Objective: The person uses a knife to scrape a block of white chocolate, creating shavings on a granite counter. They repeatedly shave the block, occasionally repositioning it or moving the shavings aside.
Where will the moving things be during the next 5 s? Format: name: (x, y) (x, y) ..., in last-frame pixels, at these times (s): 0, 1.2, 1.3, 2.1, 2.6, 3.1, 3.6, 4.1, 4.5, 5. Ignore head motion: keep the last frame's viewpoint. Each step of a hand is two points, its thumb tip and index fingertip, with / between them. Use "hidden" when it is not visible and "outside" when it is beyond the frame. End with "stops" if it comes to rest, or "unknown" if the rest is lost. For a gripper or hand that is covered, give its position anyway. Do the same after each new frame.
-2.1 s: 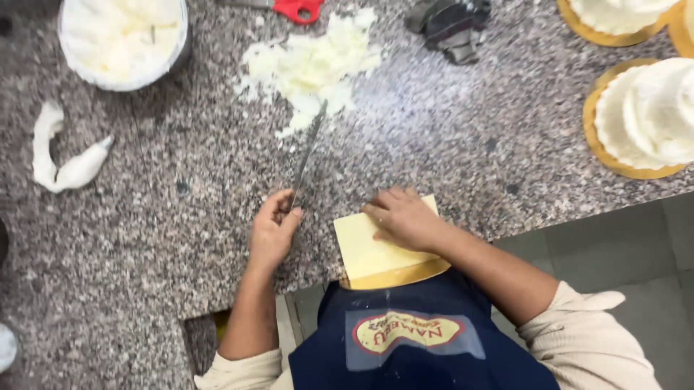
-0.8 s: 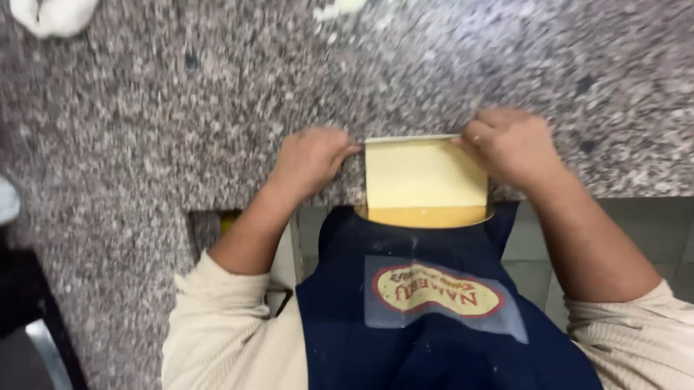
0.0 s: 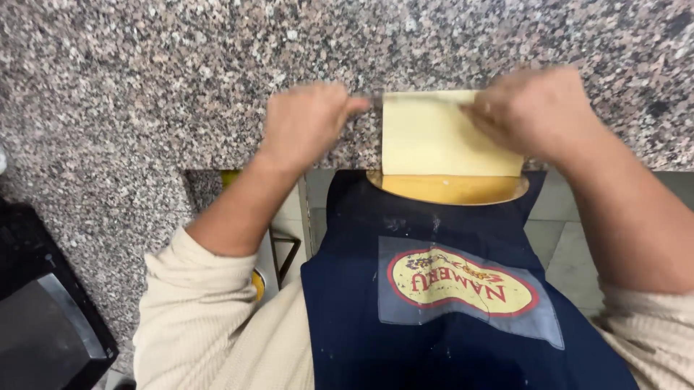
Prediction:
long steel knife: (410, 100) (406, 93) (408, 124) (393, 125) (404, 154) (415, 139) (419, 131) (403, 111) (393, 103) (405, 142)
left hand: (368, 115)/(342, 125) (360, 108)/(329, 120) (365, 139)/(336, 150) (343, 126)/(334, 130) (368, 153)/(340, 159) (379, 154)/(350, 163) (381, 139)/(350, 147) (358, 124)/(328, 135) (351, 115)/(320, 122) (357, 137)/(326, 144)
right hand: (470, 115)/(494, 123) (455, 108)/(479, 115) (454, 140)/(473, 144) (446, 130)/(460, 129) (460, 155)/(473, 157) (475, 158)/(489, 160) (471, 147)/(490, 153) (451, 131)/(471, 135) (448, 125)/(470, 127) (455, 136)/(475, 139)

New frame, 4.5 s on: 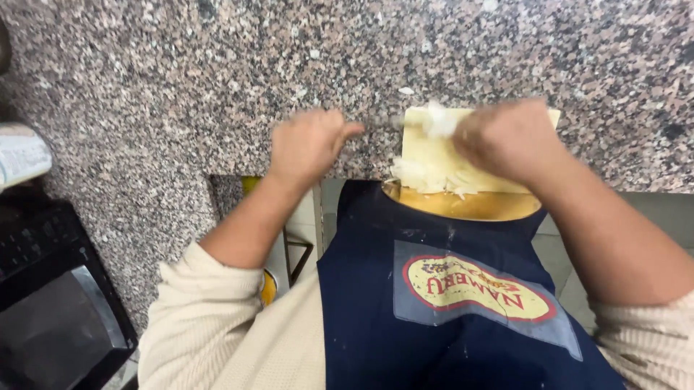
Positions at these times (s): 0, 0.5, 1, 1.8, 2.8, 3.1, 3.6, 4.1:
long steel knife: (403, 124) (415, 161) (419, 162) (423, 148) outside outside outside outside
left hand: (364, 135)/(335, 141) (369, 155)/(340, 162) (380, 166)/(351, 173) (388, 149)/(356, 150) outside outside outside (343, 9)/(349, 5)
right hand: (457, 145)/(478, 147) (464, 155)/(483, 158) (468, 169)/(488, 173) (483, 155)/(502, 152) (624, 8)/(621, 16) (626, 1)/(627, 2) outside outside

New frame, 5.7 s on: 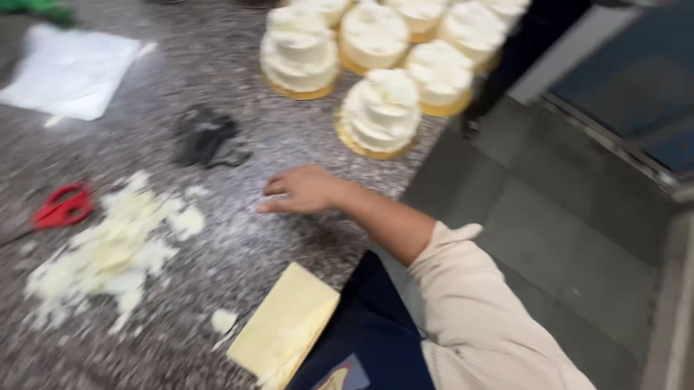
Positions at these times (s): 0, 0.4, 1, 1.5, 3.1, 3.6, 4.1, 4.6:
long steel knife: hidden (121, 333) (131, 339) (159, 348) (144, 345) (163, 323) (175, 318) (172, 320)
white chocolate block: (284, 325) (284, 325) (303, 310) (304, 326) (165, 199) (306, 178) (323, 172) (341, 167)
left hand: (182, 353)/(179, 355) (186, 337)/(182, 343) (179, 360)/(178, 359) (189, 374)/(186, 369) (166, 385)/(181, 361) (182, 370)/(182, 358) (192, 368)/(186, 358) (191, 369)/(183, 359)
right hand: (267, 208)/(269, 194) (318, 202)/(313, 194) (301, 280)/(285, 258) (287, 304)/(292, 291) (197, 140)/(199, 135) (343, 169)/(348, 156) (354, 164)/(362, 154) (365, 159)/(371, 146)

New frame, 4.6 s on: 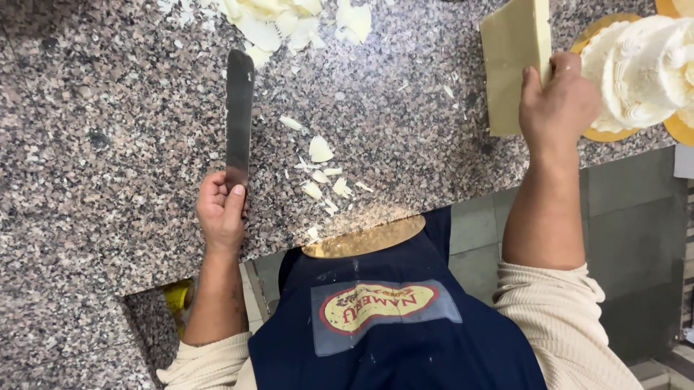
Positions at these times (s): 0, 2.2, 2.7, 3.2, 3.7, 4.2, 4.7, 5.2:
long steel knife: (239, 130) (300, 172) (338, 191) (438, 146) (437, 62) (301, 56) (414, 95) (362, 113)
white chocolate block: (516, 65) hidden hidden (531, 107) (574, 95) (547, 97) (502, 104) (505, 109)
left hand: (239, 187)/(234, 174) (246, 194)/(258, 179) (286, 203)/(303, 190) (392, 148)/(406, 136) (408, 96)/(412, 85) (296, 105)/(291, 104) (369, 125)/(373, 117) (314, 142)/(316, 134)

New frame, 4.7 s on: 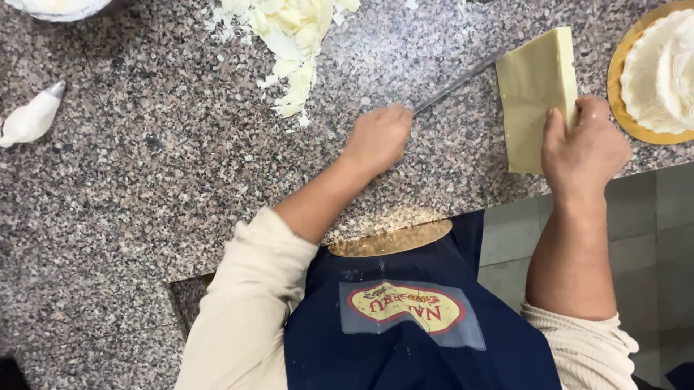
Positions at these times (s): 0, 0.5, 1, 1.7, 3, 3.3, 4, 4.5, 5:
long steel knife: (442, 93) (388, 110) (360, 164) (325, 99) (307, 131) (326, 147) (324, 143) (345, 192) (343, 211)
white chocolate block: (537, 103) (540, 108) (544, 110) (537, 109) (366, 175) stops
left hand: (396, 123)/(400, 116) (340, 138)/(343, 131) (314, 176)/(320, 171) (272, 127)/(285, 118) (297, 181)/(287, 170) (284, 167)/(285, 159) (290, 158)/(272, 165) (303, 197)/(298, 202) (312, 212)/(291, 226)
right hand: (556, 117)/(580, 108) (560, 131)/(581, 122) (565, 130)/(585, 123) (555, 123)/(573, 116) (394, 183)/(413, 167) (385, 138)/(388, 123) (376, 153)/(399, 156) (390, 189)/(407, 189) (390, 207)/(397, 205)

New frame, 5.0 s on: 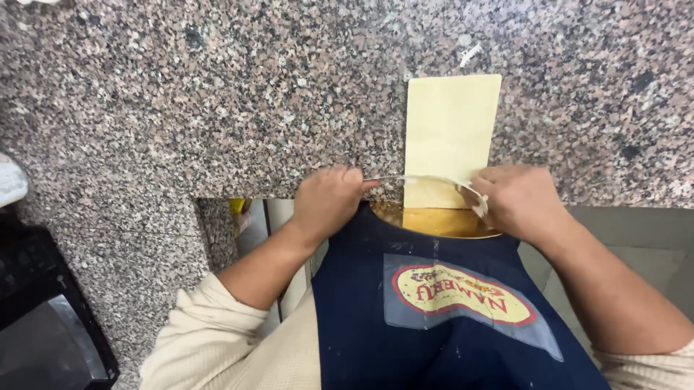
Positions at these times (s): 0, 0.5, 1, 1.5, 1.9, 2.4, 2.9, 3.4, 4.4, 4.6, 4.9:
long steel knife: (414, 178) (419, 139) (425, 90) (416, 70) (418, 174) (427, 114) (417, 77) (422, 163) (429, 144) (441, 80) outside
left hand: (378, 171)/(350, 181) (379, 148)/(351, 160) (384, 102)/(354, 113) (375, 92)/(345, 98) (382, 174)/(354, 183) (387, 129)/(358, 141) (378, 90)/(348, 95) (371, 163)/(365, 166) (389, 148)/(356, 143) (390, 92)/(354, 92) outside
right hand: (471, 184)/(480, 184) (467, 154)/(483, 162) (469, 109)/(493, 122) (467, 96)/(496, 111) (471, 179)/(486, 187) (474, 138)/(493, 152) (465, 103)/(492, 115) (480, 174)/(493, 181) (490, 153)/(504, 146) (533, 85)/(540, 81) (551, 50)/(556, 52)

